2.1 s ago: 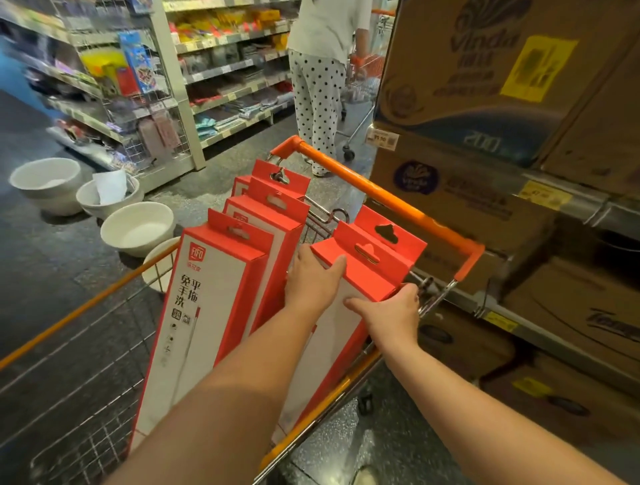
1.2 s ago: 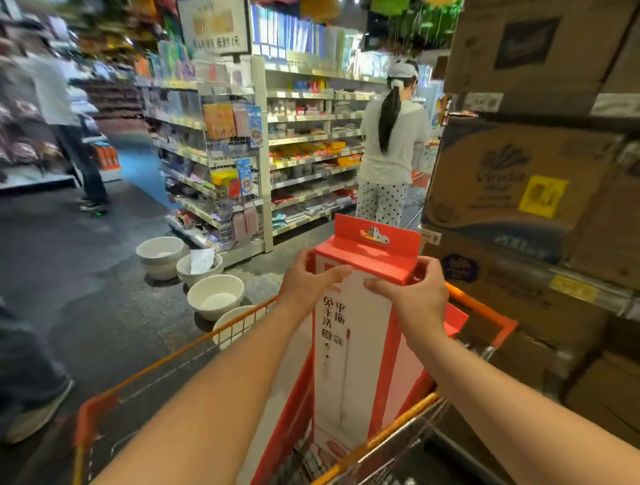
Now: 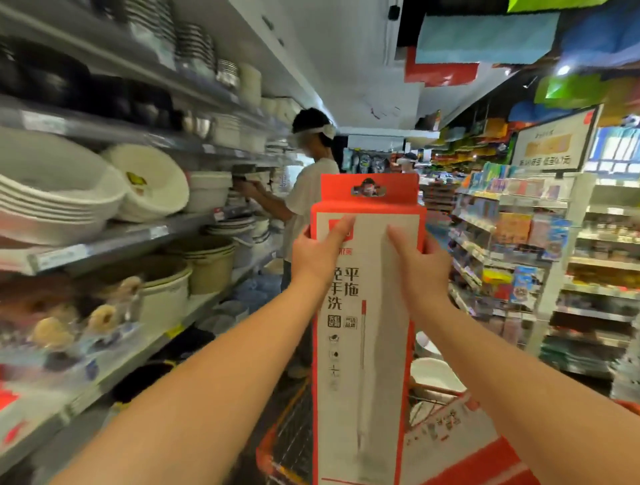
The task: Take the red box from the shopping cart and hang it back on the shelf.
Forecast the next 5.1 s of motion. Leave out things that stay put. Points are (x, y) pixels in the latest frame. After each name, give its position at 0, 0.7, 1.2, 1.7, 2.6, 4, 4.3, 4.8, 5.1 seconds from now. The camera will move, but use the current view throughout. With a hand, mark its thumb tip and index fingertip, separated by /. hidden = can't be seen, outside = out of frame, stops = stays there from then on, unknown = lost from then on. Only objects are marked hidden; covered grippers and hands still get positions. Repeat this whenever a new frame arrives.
red and white mop box: (363, 350) (51, 459) outside outside outside outside outside outside outside
left hand: (349, 217)/(345, 227) outside outside outside outside outside outside outside outside
right hand: (387, 226)/(391, 230) outside/(43, 248) outside outside outside outside outside outside outside

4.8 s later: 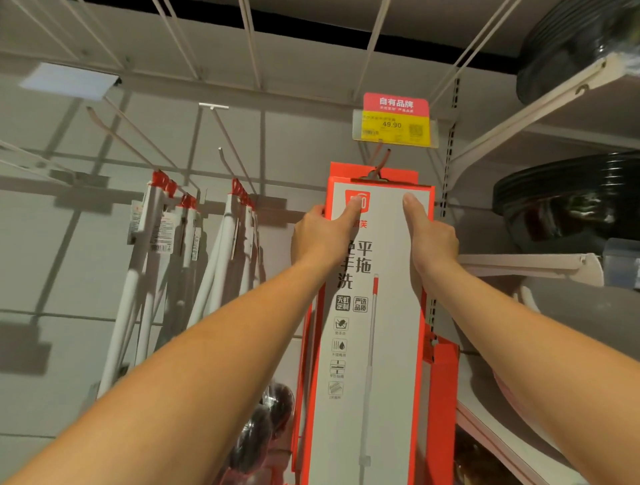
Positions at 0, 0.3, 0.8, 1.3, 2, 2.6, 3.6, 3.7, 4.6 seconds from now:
red and white mop box: (369, 350) (361, 341) (354, 337) (352, 335) (339, 330) (339, 330) (339, 330) (339, 330) hidden
left hand: (356, 192)/(346, 211) (345, 207)/(336, 218) (336, 219)/(326, 218) (338, 224)/(328, 223) (333, 329)/(326, 310) (357, 411)/(348, 381) unknown
right hand: (409, 195)/(402, 227) (391, 209)/(387, 232) (379, 216)/(380, 239) (381, 225)/(384, 249) (376, 342)/(390, 341) (397, 414)/(416, 402) unknown

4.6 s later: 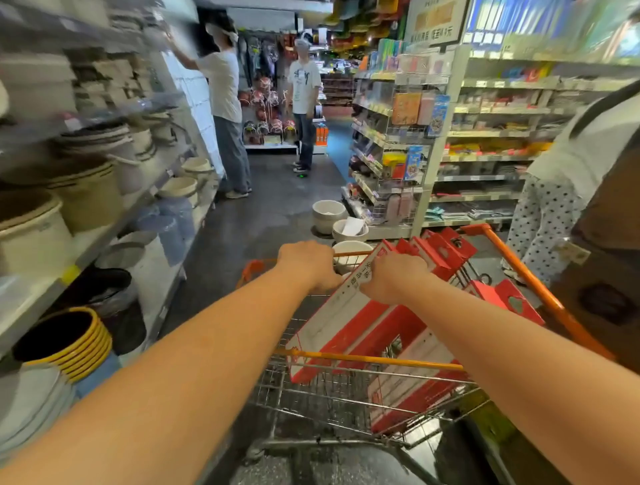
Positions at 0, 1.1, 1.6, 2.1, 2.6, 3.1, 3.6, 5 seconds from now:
red and white mop box: (435, 365) (435, 365) (452, 364) (452, 371) (450, 377) (455, 357) (456, 310) (135, 247)
left hand: (340, 271)/(326, 263) (461, 298)/(464, 284) (497, 302)/(483, 271) (493, 298)/(473, 285) (476, 286)/(471, 297) (474, 285)/(471, 281) (482, 226)/(473, 224) outside
right hand: (358, 279)/(374, 268) (476, 317)/(487, 328) (488, 309)/(541, 321) (481, 321)/(530, 335) (471, 321)/(512, 336) (475, 294)/(514, 306) (489, 242)/(518, 232) (36, 81)/(58, 47)

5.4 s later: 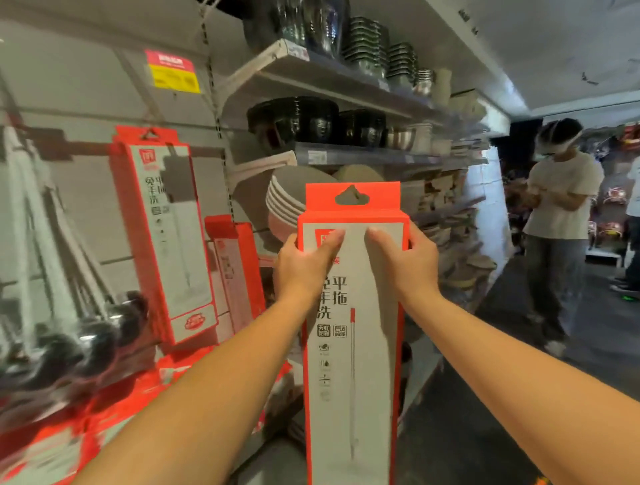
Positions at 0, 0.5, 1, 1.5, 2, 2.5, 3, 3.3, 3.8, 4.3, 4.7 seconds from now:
red and white mop box: (353, 355) (279, 320) (258, 290) (204, 251) (201, 221) (203, 215) (186, 222) (180, 223) (182, 225) (182, 229) (183, 235)
left hand: (340, 229)/(327, 236) (249, 211)/(237, 225) (219, 179)/(206, 199) (170, 136)/(155, 159) (168, 111)/(155, 136) (173, 105)/(159, 132) (162, 118)/(142, 145) (145, 127)/(134, 151) (149, 132)/(145, 163) (152, 152)/(138, 159) (171, 209)/(146, 195)
right hand: (369, 227)/(376, 222) (277, 209)/(282, 205) (245, 179)/(248, 183) (198, 139)/(200, 150) (195, 114)/(196, 125) (198, 111)/(201, 122) (180, 124)/(182, 137) (175, 130)/(182, 142) (177, 136)/(185, 150) (180, 144)/(182, 151) (193, 202)/(203, 190)

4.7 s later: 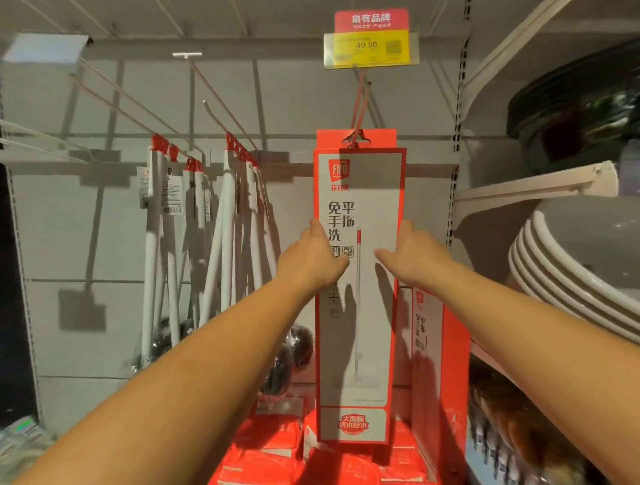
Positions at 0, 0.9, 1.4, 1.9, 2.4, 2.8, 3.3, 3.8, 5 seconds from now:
red and white mop box: (357, 290) (339, 298) stops
left hand: (344, 254)/(323, 228) outside/(360, 470) unknown
right hand: (378, 247)/(401, 229) outside unknown

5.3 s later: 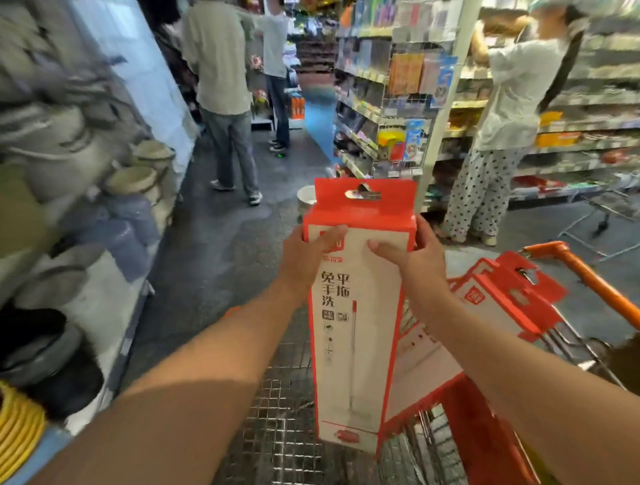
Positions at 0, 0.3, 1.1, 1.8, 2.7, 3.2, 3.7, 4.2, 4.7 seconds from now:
red and white mop box: (355, 322) (309, 332) hidden hidden hidden hidden hidden hidden hidden
left hand: (355, 231)/(343, 230) (253, 191)/(239, 198) unknown
right hand: (363, 246)/(390, 216) (290, 195)/(303, 166) unknown

